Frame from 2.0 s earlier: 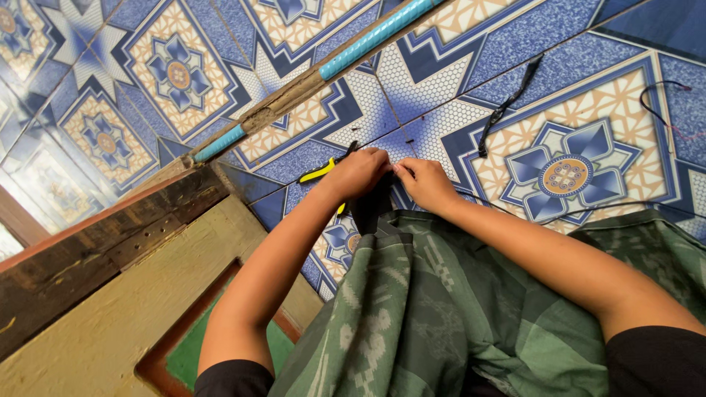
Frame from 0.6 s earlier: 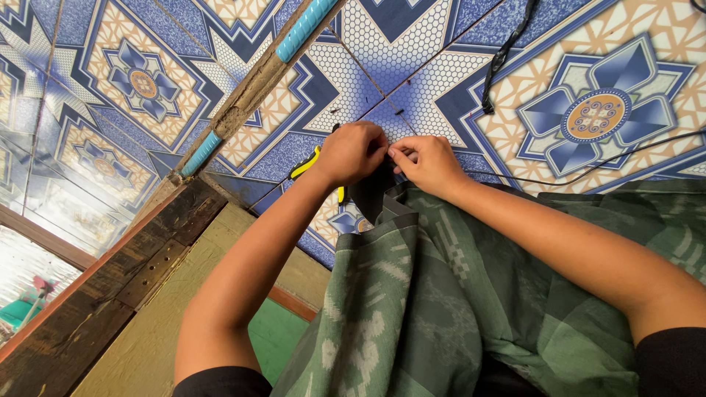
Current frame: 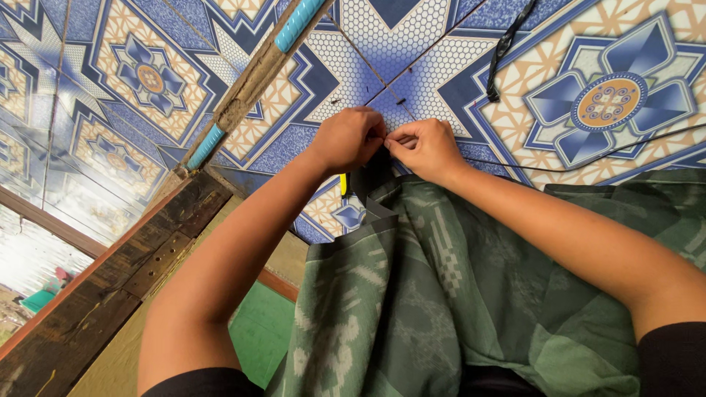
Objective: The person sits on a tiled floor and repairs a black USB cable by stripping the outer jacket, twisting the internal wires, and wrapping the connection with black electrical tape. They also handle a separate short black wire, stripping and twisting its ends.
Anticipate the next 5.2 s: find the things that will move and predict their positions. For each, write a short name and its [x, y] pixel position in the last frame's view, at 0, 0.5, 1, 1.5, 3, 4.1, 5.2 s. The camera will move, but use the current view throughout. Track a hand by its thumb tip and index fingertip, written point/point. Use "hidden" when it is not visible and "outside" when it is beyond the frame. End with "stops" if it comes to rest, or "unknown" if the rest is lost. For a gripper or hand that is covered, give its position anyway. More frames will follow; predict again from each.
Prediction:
left hand: [379, 142]/[376, 139] [381, 144]/[376, 141] [380, 145]/[375, 144] [383, 140]/[380, 139] [380, 145]/[378, 144] [377, 146]/[378, 146] [372, 119]/[370, 105]

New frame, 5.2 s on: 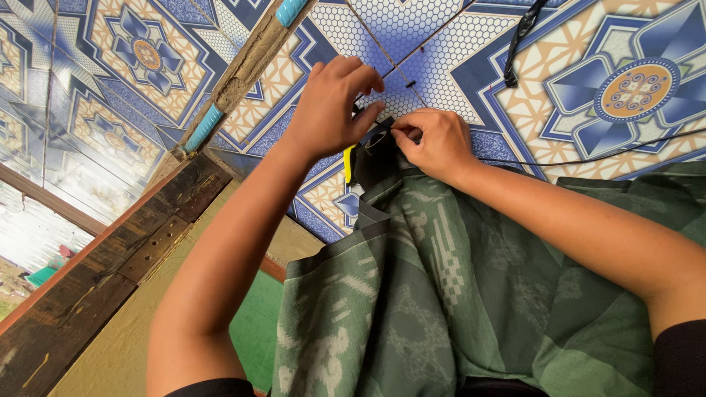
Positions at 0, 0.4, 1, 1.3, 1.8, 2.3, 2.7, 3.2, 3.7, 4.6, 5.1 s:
black USB cable: [524, 163] [524, 164] [535, 171] [549, 178] [547, 177] [692, 70] [652, 125] [654, 170] [664, 157] [582, 136] [562, 121]
roll of black electrical tape: [376, 140] [377, 146] [369, 141] hidden hidden hidden [302, 100] [282, 112] stops
left hand: [376, 107]/[374, 91] [381, 158]/[369, 141] [365, 147]/[371, 133] [385, 149]/[381, 149] [381, 116]/[376, 124] [337, 89]/[324, 80] [332, 102]/[296, 68] [366, 168]/[365, 154] [357, 158]/[358, 140] [334, 143]/[329, 132] [343, 126]/[352, 124]
right hand: [395, 132]/[395, 129] [394, 133]/[396, 130] [391, 128]/[393, 119] [402, 132]/[400, 128] [395, 92]/[409, 92] [419, 31]/[442, 19] [382, 128]/[397, 91] [387, 152]/[388, 107] [401, 145]/[382, 108] [363, 144]/[365, 128] [365, 136]/[363, 138]

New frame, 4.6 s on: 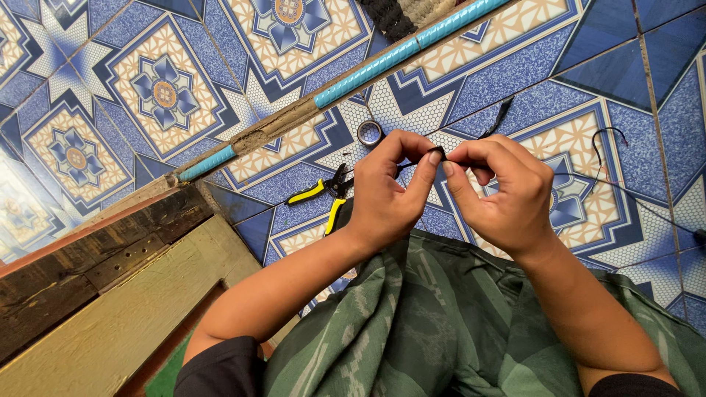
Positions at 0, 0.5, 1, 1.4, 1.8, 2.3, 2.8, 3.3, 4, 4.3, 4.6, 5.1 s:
black USB cable: [574, 174] [564, 169] [578, 193] [582, 183] [588, 193] [577, 175] [576, 186] [578, 200] [583, 176] [576, 195] [583, 177] [581, 174]
left hand: [435, 155]/[430, 149] [435, 149]/[434, 151] [435, 156]/[434, 149] [442, 171]/[441, 160] [442, 170]/[440, 161] [440, 170]/[446, 154] [427, 174]/[442, 166] [431, 175]/[430, 169] [441, 168]/[429, 164] [435, 163]/[424, 162] [439, 170]/[428, 168] [438, 163]/[428, 161]
right hand: [447, 162]/[456, 152] [450, 158]/[457, 156] [450, 162]/[458, 154] [462, 168]/[467, 155] [455, 159]/[467, 150] [449, 158]/[452, 150] [446, 165]/[446, 156] [447, 173]/[442, 158] [452, 172]/[456, 161] [445, 179]/[449, 160] [452, 172]/[457, 163] [453, 167]/[459, 163]

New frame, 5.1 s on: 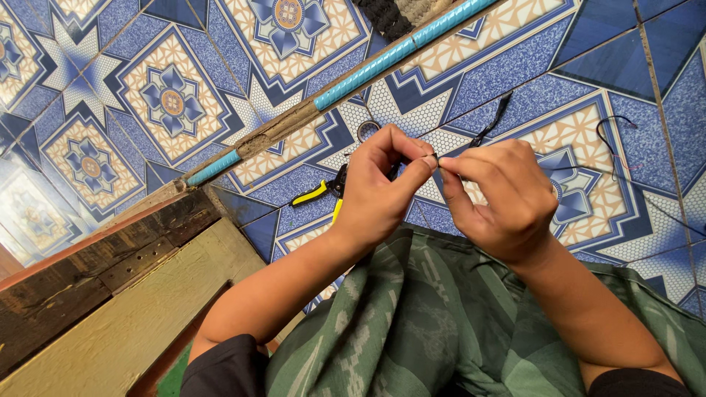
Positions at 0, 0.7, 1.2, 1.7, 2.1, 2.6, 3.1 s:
black USB cable: [574, 167] [568, 176] [562, 170] [558, 167] [559, 178] [558, 168] [566, 192]
left hand: [432, 160]/[421, 158] [427, 176]/[426, 166] [432, 170]/[430, 159] [422, 187]/[426, 179] [420, 175]/[418, 164] [417, 171]/[422, 174] [416, 179]/[423, 163]
right hand: [445, 164]/[450, 160] [444, 166]/[447, 160] [440, 163]/[444, 160] [439, 170]/[436, 164] [437, 171]/[435, 162] [433, 174]/[430, 169] [436, 170]/[436, 159]

